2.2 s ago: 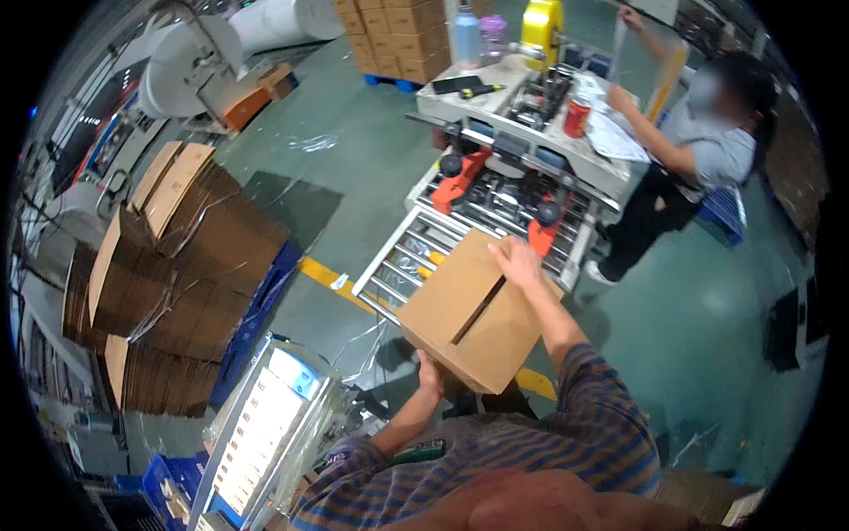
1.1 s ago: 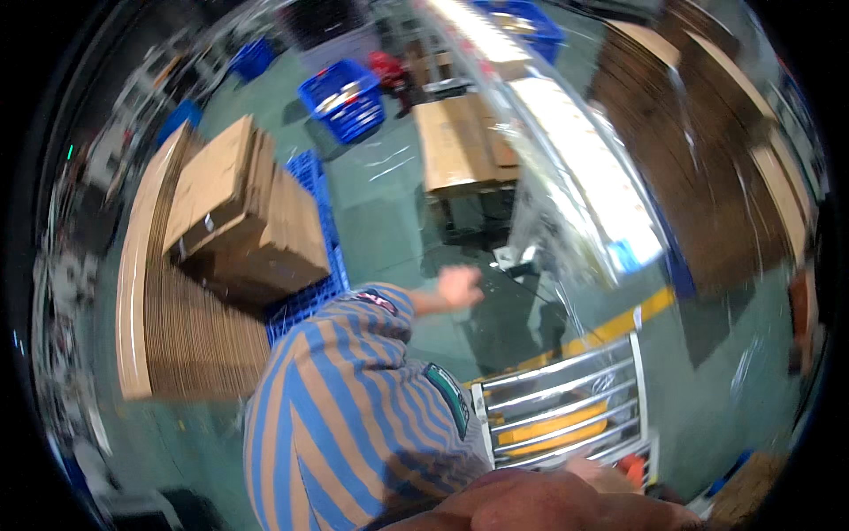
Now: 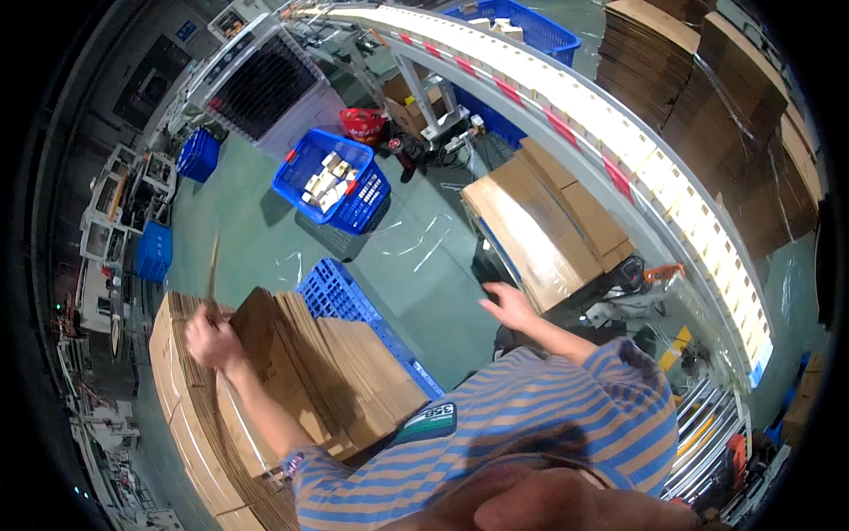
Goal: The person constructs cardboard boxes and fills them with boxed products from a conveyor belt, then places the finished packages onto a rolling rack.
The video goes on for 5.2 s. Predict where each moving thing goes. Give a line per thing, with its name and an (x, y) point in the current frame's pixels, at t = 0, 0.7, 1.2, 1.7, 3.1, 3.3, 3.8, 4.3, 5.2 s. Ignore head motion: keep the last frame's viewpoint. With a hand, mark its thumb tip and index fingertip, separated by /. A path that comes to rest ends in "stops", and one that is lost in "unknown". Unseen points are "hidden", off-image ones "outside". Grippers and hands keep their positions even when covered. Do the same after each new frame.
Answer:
brown cardboard box: (212, 348) (524, 100) (491, 96) (484, 127) (531, 189) (525, 186) stops
row of white product packs: hidden hidden hidden hidden hidden hidden (586, 112) (552, 100) (513, 195)
left hand: (208, 309)/(203, 310) (507, 88)/(503, 71) (482, 121)/(471, 105) (507, 200)/(507, 191) (476, 230)/(491, 230) (490, 169)/(514, 138) (587, 107)/(575, 91) (536, 114)/(533, 72) (597, 120)/(588, 104)
right hand: (480, 304)/(486, 287) (602, 173)/(615, 173) (581, 136)/(615, 142) (436, 211)/(469, 188) (586, 245)/(591, 248) (569, 241)/(587, 240) (616, 123)/(637, 130) (590, 148)/(617, 137) (617, 131)/(638, 143)

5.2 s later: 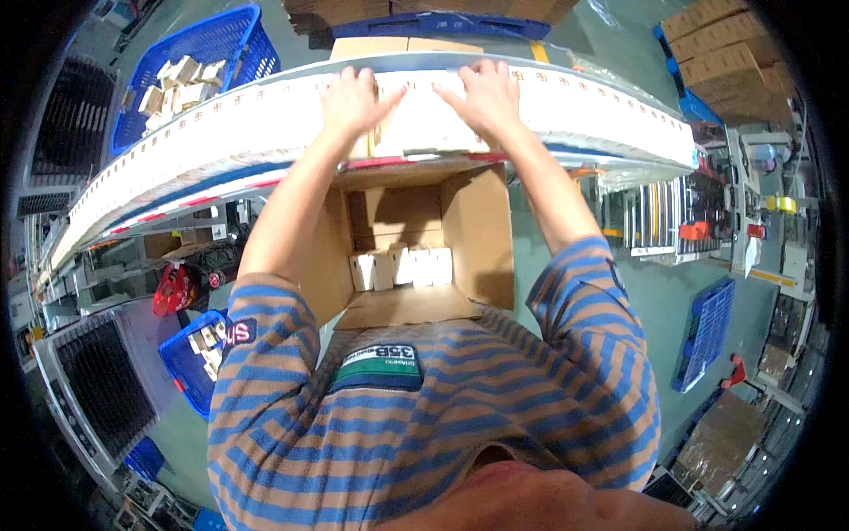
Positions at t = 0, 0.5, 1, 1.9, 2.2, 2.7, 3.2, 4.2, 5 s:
row of white product packs: (422, 113) (424, 169) (412, 257) (402, 237) (405, 243) (405, 232) stops
row of white product packs: hidden hidden hidden hidden hidden (422, 102) (417, 106) (395, 223) (400, 219)
left hand: (401, 96)/(365, 80) (385, 198)/(318, 150) (377, 216)/(387, 227) (416, 253)/(392, 246) (404, 225)/(391, 225) (402, 100)/(349, 74) (392, 81)/(333, 58) (398, 229)/(394, 199) (396, 211)/(377, 193)
right hand: (441, 92)/(468, 79) (511, 179)/(522, 158) (414, 244)/(423, 241) (414, 251)/(422, 244) (413, 229)/(421, 237) (444, 126)/(476, 110) (448, 113)/(489, 82) (409, 245)/(410, 213) (401, 205)/(407, 198)

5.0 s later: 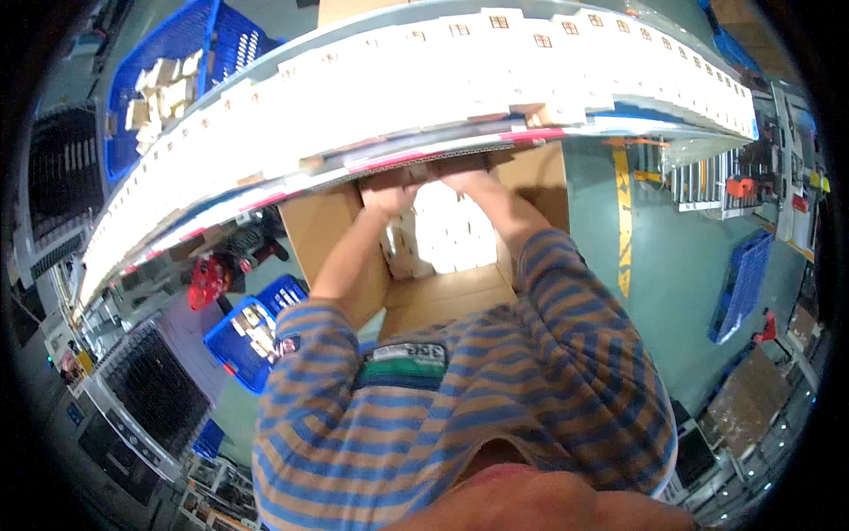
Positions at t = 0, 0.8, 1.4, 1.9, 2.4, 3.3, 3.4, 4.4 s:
double row of white product packs: hidden (418, 64) (292, 86) (337, 70) (371, 47) (436, 244) stops
row of white product packs: hidden hidden hidden hidden hidden (300, 106) (300, 106) (415, 201)
left hand: (422, 186)/(398, 165) (394, 66)/(315, 46) (198, 115)/(192, 103) (230, 91)/(238, 95) (224, 69)/(277, 51) (329, 215)/(306, 193) (308, 190)/(285, 177) (402, 232)/(374, 179)
right hand: (426, 178)/(433, 167) (465, 66)/(516, 27) (356, 58)/(386, 48) (436, 12)/(406, 25) (502, 3)/(443, 11) (433, 203)/(426, 165) (421, 169)/(423, 122) (434, 221)/(430, 172)

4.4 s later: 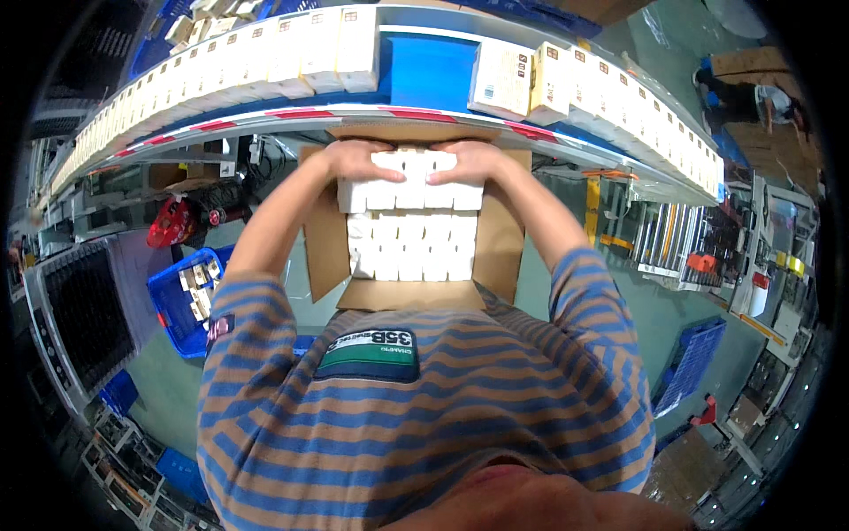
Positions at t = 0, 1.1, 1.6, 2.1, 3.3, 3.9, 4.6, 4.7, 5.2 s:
brown cardboard box: (413, 226) (413, 226) (413, 226) (413, 226) (406, 228) (396, 220) (462, 206) (463, 205) (622, 268)
row of white product packs: (410, 182) (418, 166) (418, 166) (418, 166) hidden hidden hidden hidden hidden
long row of white product packs: hidden (347, 58) (164, 42) hidden hidden hidden hidden hidden hidden
long row of white product packs: hidden (170, 96) (170, 96) (195, 71) hidden hidden hidden hidden hidden
left hand: (398, 191)/(383, 149) (283, 51)/(269, 47) (130, 35)/(103, 46) (164, 95)/(155, 92) (399, 256)/(394, 219) (324, 212)/(317, 204) (384, 173)/(395, 177) (392, 166)/(401, 173) (597, 215)/(590, 223)
right hand: (428, 192)/(433, 155) (458, 73)/(498, 44) outside (267, 66)/(291, 44) (452, 255)/(455, 224) (443, 193)/(465, 176) (542, 203)/(534, 205) (547, 205)/(537, 208) (667, 294)/(657, 292)

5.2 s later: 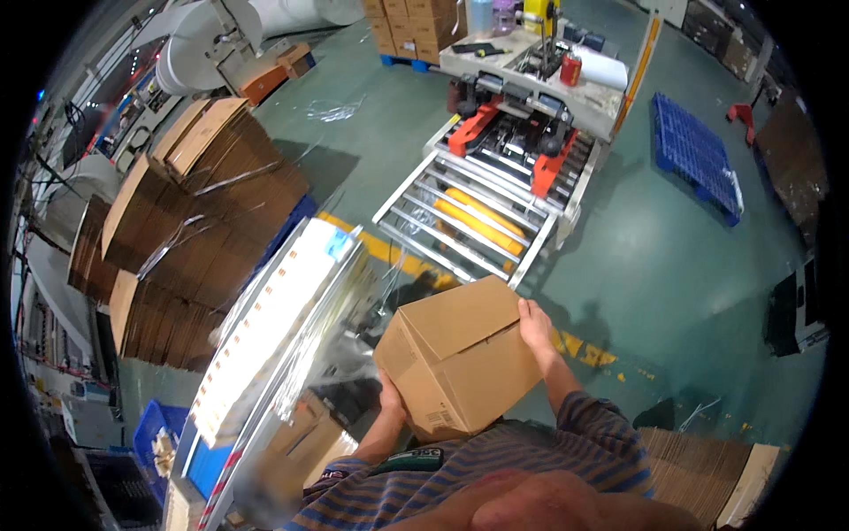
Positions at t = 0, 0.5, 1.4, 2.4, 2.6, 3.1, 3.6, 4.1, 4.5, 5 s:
brown cardboard box: (459, 356) (461, 227) (485, 154) hidden hidden hidden hidden hidden hidden hidden
brown cardboard box: hidden hidden outside hidden hidden outside outside outside outside (285, 523)
left hand: (380, 372)/(400, 369) (426, 240)/(415, 247) (454, 313)/(436, 324) unknown
right hand: (520, 300)/(521, 305) (460, 184)/(471, 181) (470, 220)/(465, 199) (408, 511)/(396, 507) outside (231, 474)/(214, 455) (235, 457)/(240, 434) outside outside/(251, 512) (363, 444)/(355, 440)

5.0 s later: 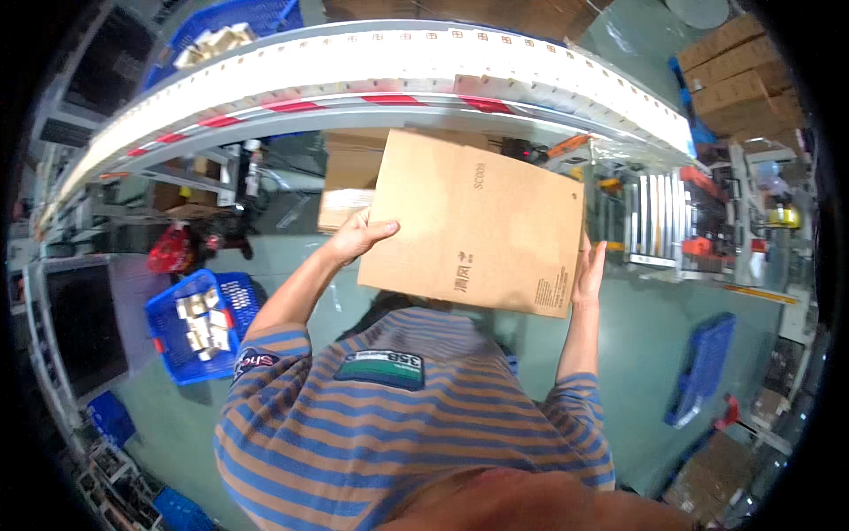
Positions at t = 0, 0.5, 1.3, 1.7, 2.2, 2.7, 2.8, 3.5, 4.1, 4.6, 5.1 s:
brown cardboard box: (471, 226) (396, 183) (389, 169) stops
row of white product packs: hidden hidden (394, 63) (400, 175) (390, 200) stops
row of white product packs: hidden hidden hidden hidden hidden (384, 58) (383, 47) (406, 204) (387, 161) stops
row of white product packs: hidden hidden hidden hidden hidden hidden hidden hidden (359, 60) (392, 166) (413, 182)
left hand: (396, 226)/(401, 212) (406, 235)/(395, 183) (360, 59)/(338, 49) (351, 143)/(333, 128) (336, 141)/(327, 137) (364, 62)/(324, 50) (359, 54)/(321, 38) (391, 196)/(381, 195) (335, 52)/(298, 40) (372, 185)/(348, 136) (409, 173)/(398, 162)
right hand: (588, 237)/(563, 224) (443, 179)/(469, 164) (425, 59)/(443, 48) (459, 154)/(469, 131) (417, 144)/(422, 132) (414, 68)/(451, 43) (420, 49)/(455, 26) (411, 192)/(419, 192) (385, 57)/(427, 38) (414, 189)/(443, 151) (414, 175)/(419, 159)

